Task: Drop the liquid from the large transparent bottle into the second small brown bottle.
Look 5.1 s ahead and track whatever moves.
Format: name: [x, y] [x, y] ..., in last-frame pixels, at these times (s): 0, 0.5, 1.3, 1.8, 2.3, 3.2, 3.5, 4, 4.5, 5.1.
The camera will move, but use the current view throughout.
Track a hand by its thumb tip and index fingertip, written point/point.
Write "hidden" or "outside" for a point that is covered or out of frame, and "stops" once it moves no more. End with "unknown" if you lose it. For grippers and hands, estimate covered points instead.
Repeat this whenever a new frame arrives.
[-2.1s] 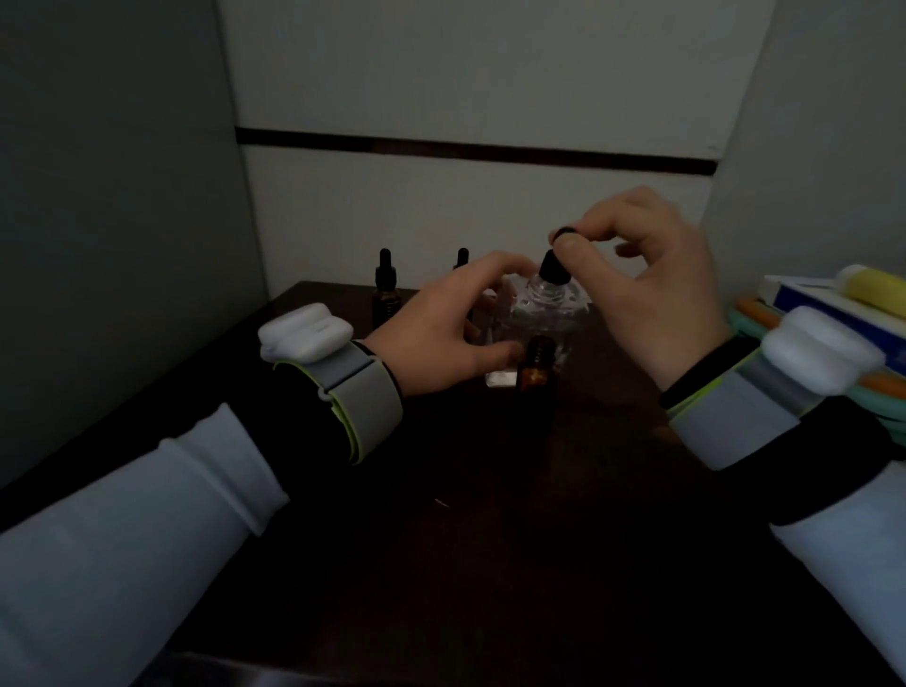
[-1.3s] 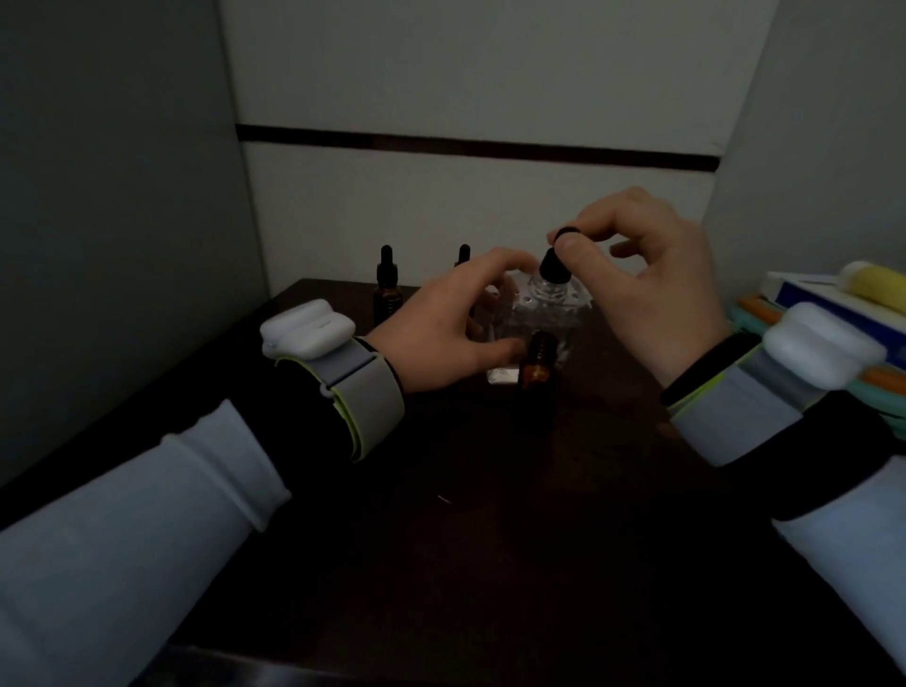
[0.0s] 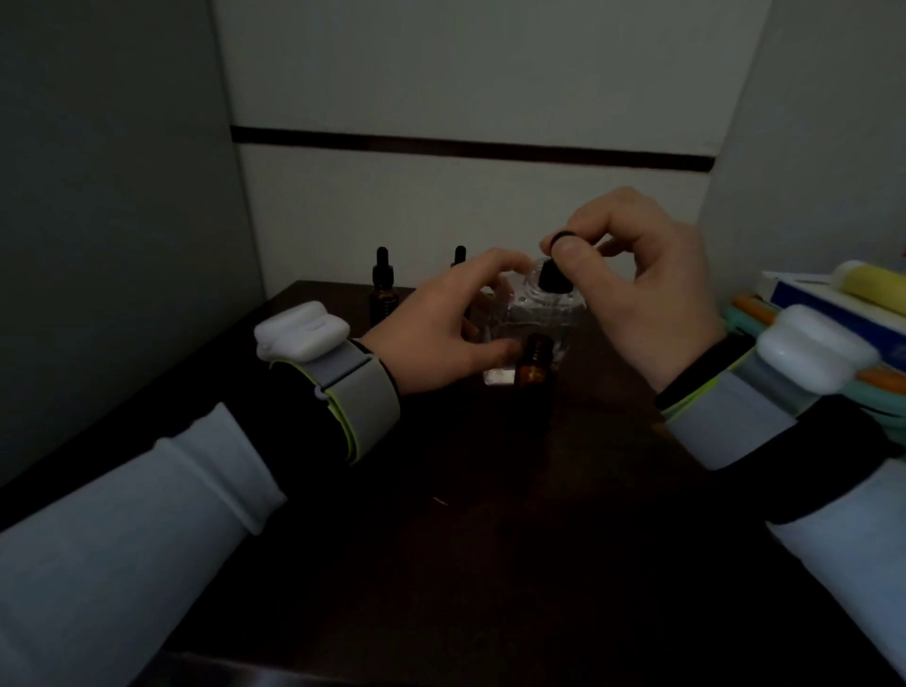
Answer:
glass dropper with black cap: [556, 275] [559, 272] [553, 263] [553, 262] [548, 263] [559, 269] [560, 271] [578, 251] [555, 256] [548, 264]
right hand: [557, 227]/[551, 246] [559, 226]/[555, 243] [552, 221]/[558, 235] [555, 224]/[554, 242] [556, 230]/[538, 228] [561, 221]/[571, 231] [560, 222]/[566, 235] [583, 202]/[586, 207] [563, 218]/[563, 219] [557, 228]/[557, 237]

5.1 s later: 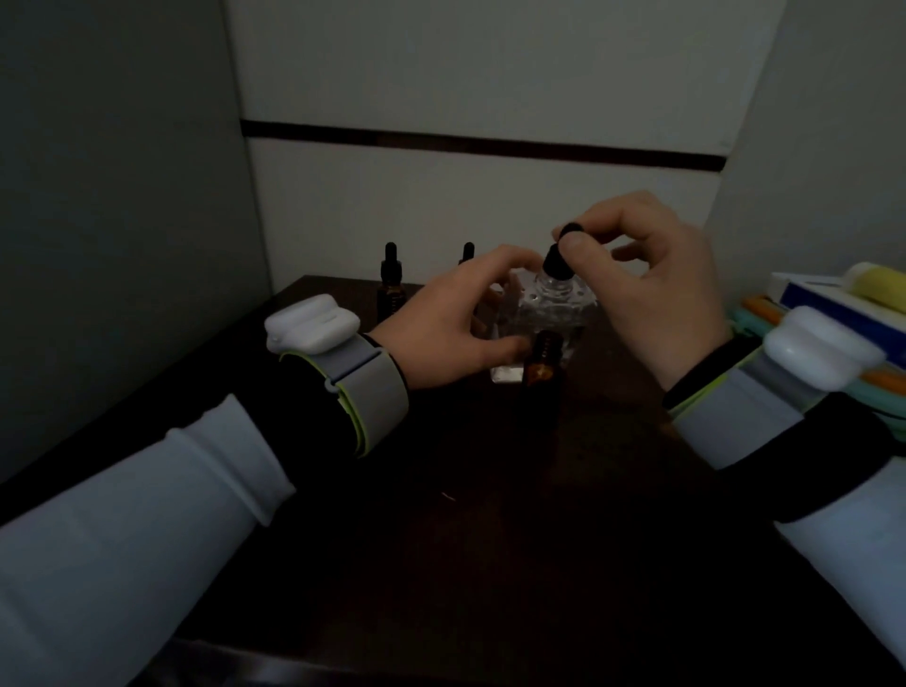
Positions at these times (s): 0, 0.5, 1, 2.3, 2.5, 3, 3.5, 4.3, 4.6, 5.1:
glass dropper with black cap: [559, 261] [558, 261] [638, 201] [596, 239] [633, 200] [572, 251] [567, 260] [624, 211] [575, 261] [563, 270]
right hand: [569, 225]/[569, 234] [568, 224]/[568, 235] [666, 150]/[667, 155] [610, 192]/[616, 197] [660, 157]/[669, 153] [584, 209]/[588, 218] [572, 222]/[570, 235] [645, 160]/[643, 164] [579, 211]/[586, 221] [567, 228]/[567, 237]

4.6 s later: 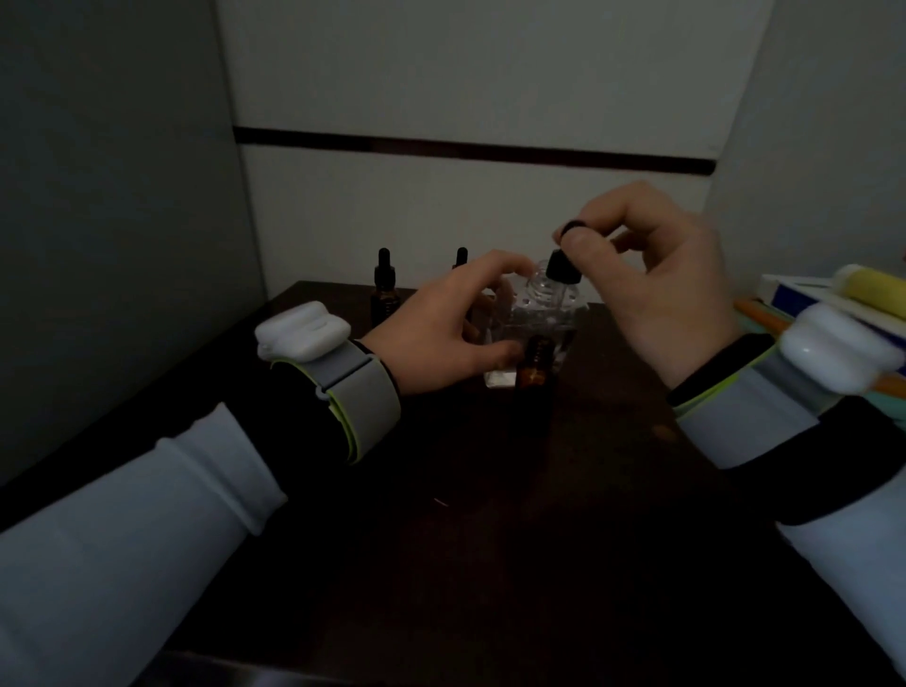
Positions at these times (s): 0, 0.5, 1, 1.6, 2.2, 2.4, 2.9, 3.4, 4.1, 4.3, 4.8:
glass dropper with black cap: [565, 266] [553, 276] [621, 187] [558, 265] [569, 253] [630, 191] [567, 264] [566, 268] [573, 240] [563, 256] [561, 262]
right hand: [569, 217]/[576, 227] [557, 234]/[557, 243] [654, 150]/[656, 135] [563, 226]/[560, 239] [578, 213]/[569, 215] [662, 148]/[649, 143] [571, 220]/[564, 232] [570, 222]/[561, 230] [582, 202]/[576, 198] [569, 221]/[558, 224] [566, 224]/[555, 230]

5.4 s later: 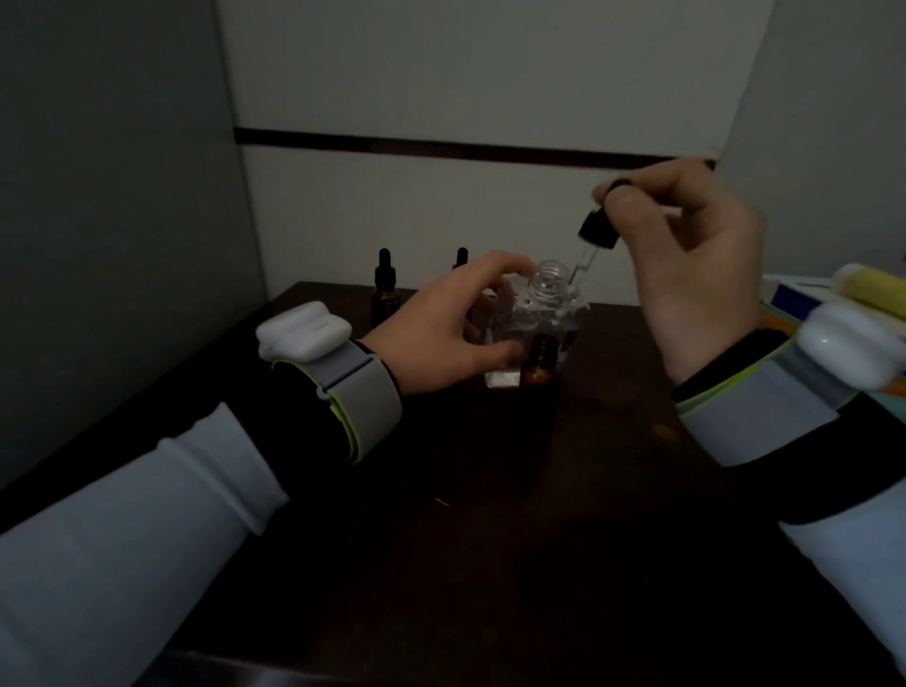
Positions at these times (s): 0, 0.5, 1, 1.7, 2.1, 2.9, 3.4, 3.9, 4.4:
glass dropper with black cap: [602, 228] [567, 268] [571, 252] [564, 266] [565, 267] [597, 231] [570, 272] [622, 205] [563, 265]
left hand: [526, 342]/[542, 267] [524, 342]/[540, 265] [521, 340]/[537, 264] [519, 351]/[524, 264] [520, 350]/[518, 286] [512, 336]/[510, 290] [514, 339]/[512, 294] stops
right hand: [618, 175]/[614, 179] [571, 218]/[571, 234] [576, 209]/[575, 217] [563, 239]/[568, 241] [564, 237]/[566, 241] [606, 189]/[604, 202] [568, 230]/[567, 243] [652, 161]/[643, 156] [565, 240]/[562, 242]

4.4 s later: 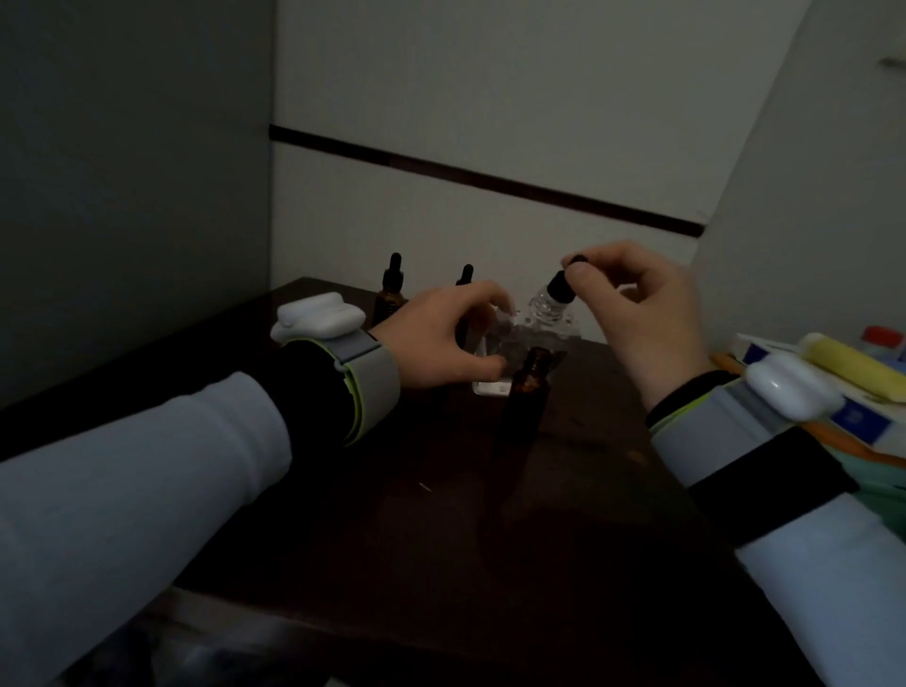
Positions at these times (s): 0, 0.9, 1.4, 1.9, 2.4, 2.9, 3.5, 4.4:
glass dropper with black cap: [563, 286] [564, 291] [566, 292] [622, 254] [573, 291] [567, 292] [593, 258] [554, 289]
right hand: [568, 264]/[565, 265] [572, 260]/[571, 268] [570, 261]/[573, 267] [649, 214]/[639, 224] [583, 250]/[581, 260] [577, 253]/[574, 262] [612, 229]/[609, 225] [558, 263]/[563, 267]

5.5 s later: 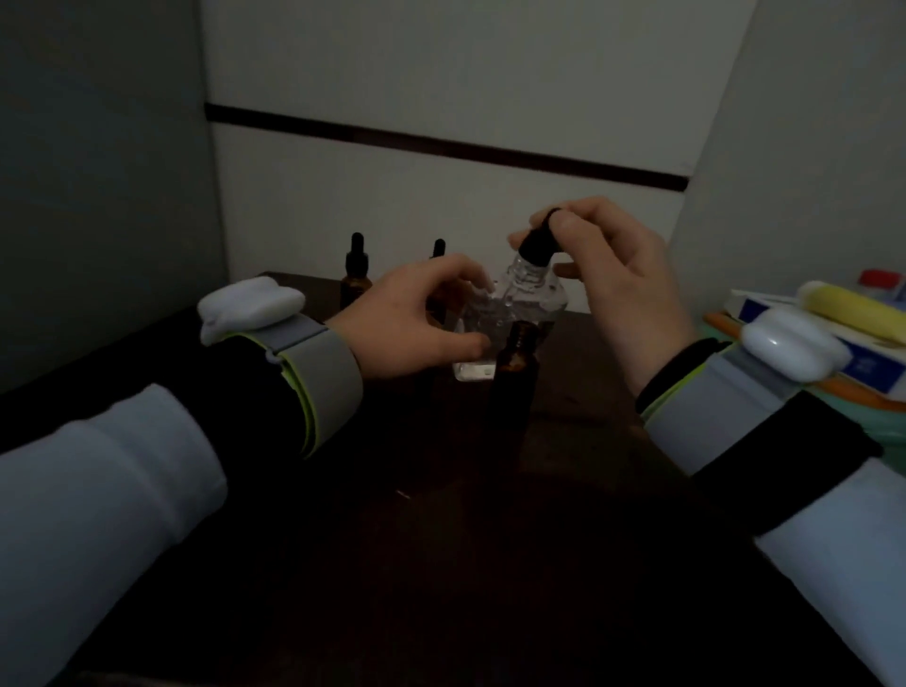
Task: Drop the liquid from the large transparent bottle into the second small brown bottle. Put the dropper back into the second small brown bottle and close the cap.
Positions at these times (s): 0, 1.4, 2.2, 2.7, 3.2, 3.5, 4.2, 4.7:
glass dropper with black cap: [538, 246] [542, 213] [583, 194] [567, 202] [580, 205] [568, 214] [558, 214] [550, 225]
large square clear glass bottle: [510, 322] [497, 317] [507, 292] stops
small brown glass bottle: [515, 378] [515, 378] [515, 378] [519, 350] [518, 368] stops
left hand: [490, 336]/[496, 286] [503, 334]/[504, 280] [579, 326]/[535, 322] [554, 362]/[547, 349] [543, 381]/[544, 366] [543, 390]/[542, 374] stops
right hand: [546, 212]/[538, 225] [532, 174]/[514, 185] [589, 136]/[555, 169] [574, 140]/[541, 178] [590, 146]/[555, 180] [575, 154]/[544, 190] [559, 158]/[530, 195] [549, 166]/[522, 204]

